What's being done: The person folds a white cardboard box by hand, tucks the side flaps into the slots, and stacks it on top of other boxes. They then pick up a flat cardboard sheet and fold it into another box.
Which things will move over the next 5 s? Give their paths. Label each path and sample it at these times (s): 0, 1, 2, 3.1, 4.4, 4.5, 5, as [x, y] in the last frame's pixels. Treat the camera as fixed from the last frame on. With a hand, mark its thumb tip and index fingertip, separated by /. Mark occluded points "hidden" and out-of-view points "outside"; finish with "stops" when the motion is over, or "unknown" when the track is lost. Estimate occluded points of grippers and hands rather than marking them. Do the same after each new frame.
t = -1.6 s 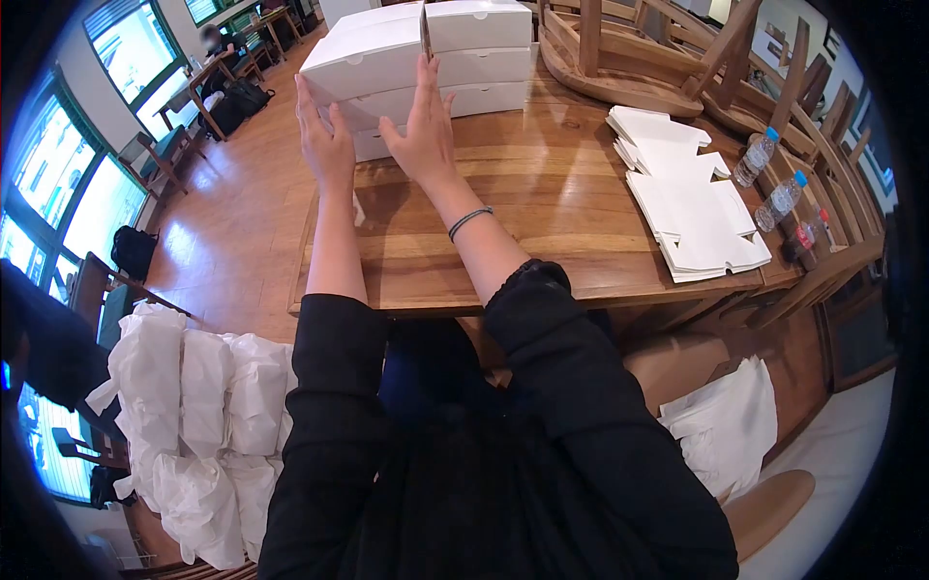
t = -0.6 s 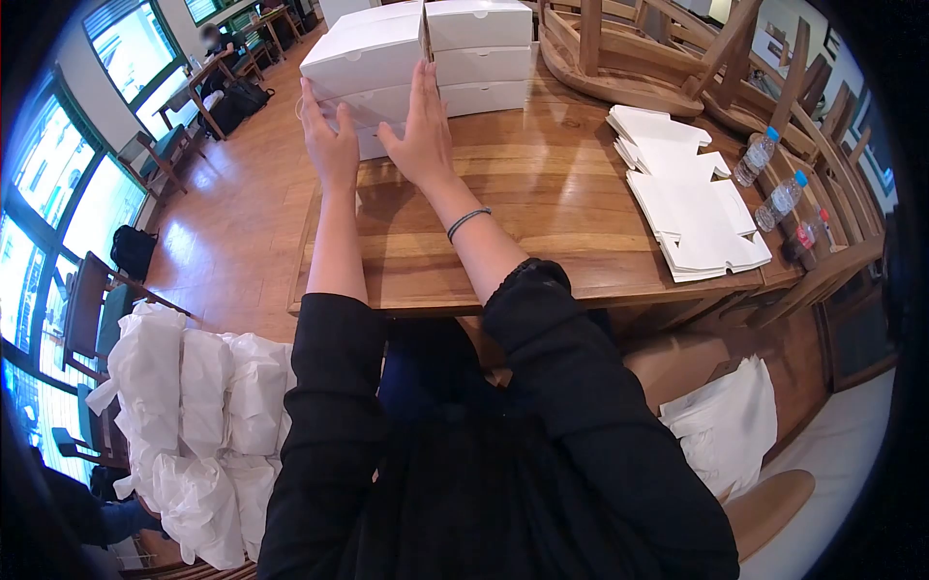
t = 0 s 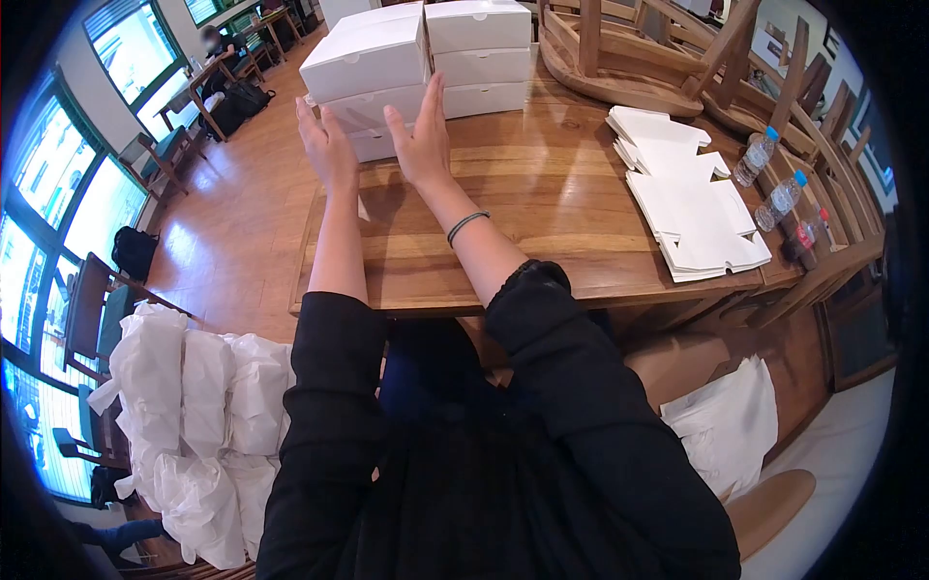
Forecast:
left hand: [325, 105]/[299, 98] [329, 112]/[334, 113] [335, 117]/[342, 124] [430, 113]/[442, 135] stops
right hand: [384, 110]/[443, 72] [407, 101]/[443, 104] [403, 113]/[441, 110] [630, 149]/[658, 138] [627, 182]/[655, 186] [626, 181]/[654, 184] [643, 163]/[659, 184]

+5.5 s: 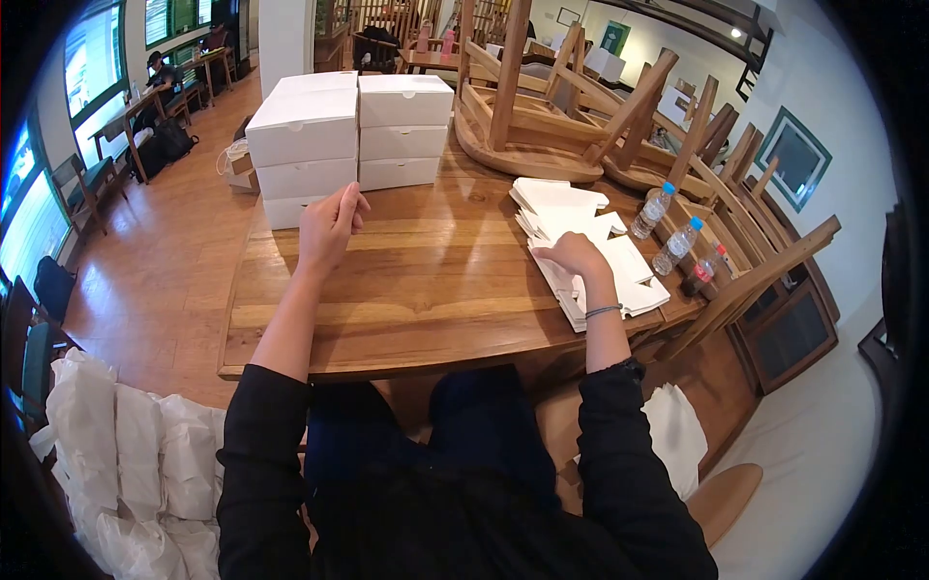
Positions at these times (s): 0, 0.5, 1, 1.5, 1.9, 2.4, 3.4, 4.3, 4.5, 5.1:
white die-cut cardboard box blank: [589, 252] [587, 250] [597, 208] [467, 230] [426, 272] [426, 281] [412, 268] [413, 259] stops
left hand: [354, 184]/[363, 211] [354, 184]/[363, 211] [353, 183]/[362, 210] [364, 191]/[366, 210] [392, 263]/[415, 245] [430, 275]/[418, 274] [392, 274]/[403, 269] [399, 244]/[393, 239] [400, 241]/[395, 238] [398, 253]/[393, 251]
right hand: [530, 251]/[563, 264] [555, 256]/[564, 257] [619, 227]/[617, 221] [484, 227]/[483, 213] [415, 287]/[424, 261] [429, 402]/[438, 375] [441, 296]/[444, 291] stops

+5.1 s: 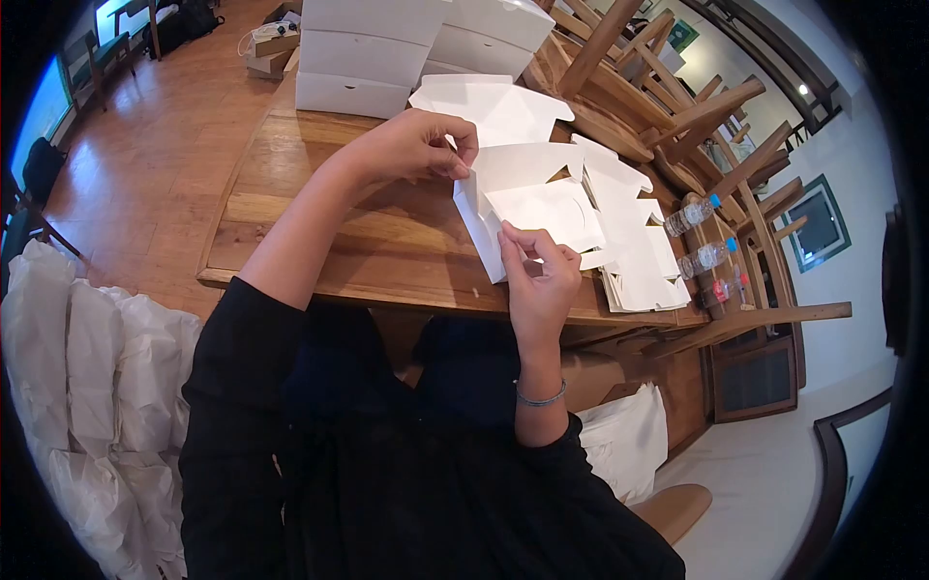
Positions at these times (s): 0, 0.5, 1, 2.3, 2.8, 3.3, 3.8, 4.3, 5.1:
left hand: [462, 171]/[457, 166] [477, 174]/[471, 169] [488, 202]/[485, 198] [456, 164]/[468, 166] [451, 163]/[465, 168] [462, 164]/[476, 168] [466, 162]/[471, 158] [473, 159]/[490, 154] [586, 212]/[545, 222]
right hand: [502, 237]/[505, 234] [503, 239]/[504, 236] [501, 239]/[505, 236] [589, 224]/[611, 221] [579, 239]/[617, 219] [567, 245]/[603, 209] [563, 247]/[599, 211] stops

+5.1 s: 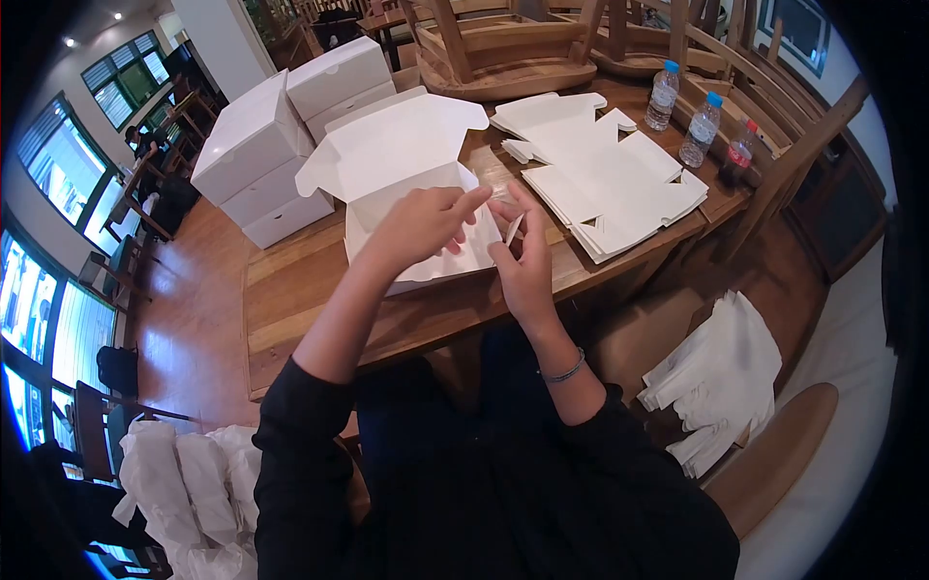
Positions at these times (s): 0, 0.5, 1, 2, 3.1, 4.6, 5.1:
white die-cut cardboard box blank: [411, 193] [411, 190] [407, 184] [402, 188] [415, 192] [435, 189] [447, 176]
left hand: [484, 195]/[465, 225] [473, 190]/[465, 201] [463, 170]/[470, 166] [467, 191]/[453, 151] [471, 213]/[463, 221] [470, 252]/[465, 254] [422, 246]/[426, 242]
right hand: [493, 243]/[511, 186] [494, 250]/[521, 178] [495, 252]/[496, 194] [494, 251]/[485, 197] [485, 242]/[491, 242] [478, 225]/[489, 220] [521, 230]/[536, 198]

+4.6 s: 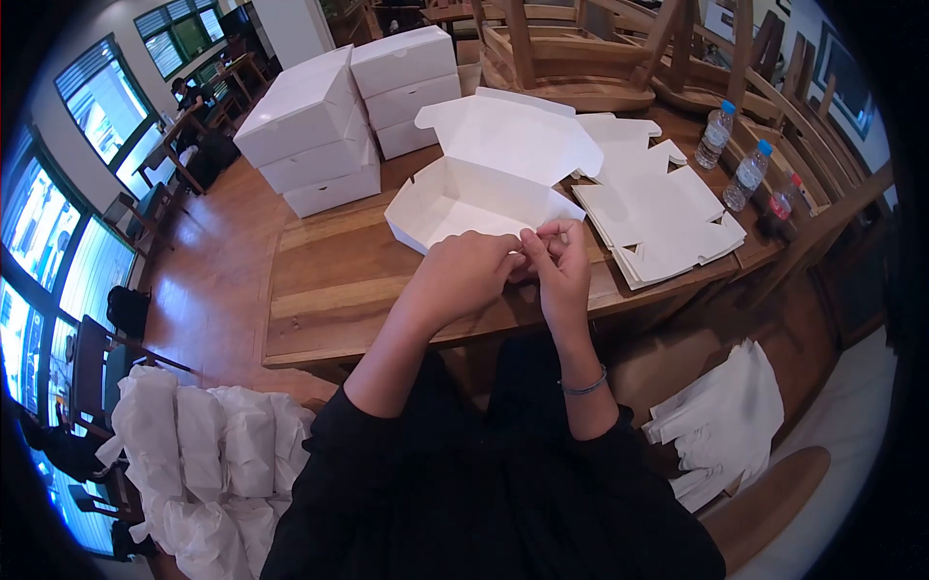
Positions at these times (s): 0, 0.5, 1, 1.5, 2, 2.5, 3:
white die-cut cardboard box blank: [491, 188] [504, 178] [484, 182] [470, 185] [481, 185] stops
left hand: [514, 258]/[509, 258] [467, 243]/[471, 239] [466, 240]/[459, 233] [463, 238]/[440, 231] [469, 242]/[445, 238] stops
right hand: [527, 232]/[537, 229] [567, 244]/[587, 216] [530, 232]/[526, 206] [500, 228]/[503, 220] [513, 225]/[513, 219] [501, 234]/[500, 226] [515, 227]/[519, 217]

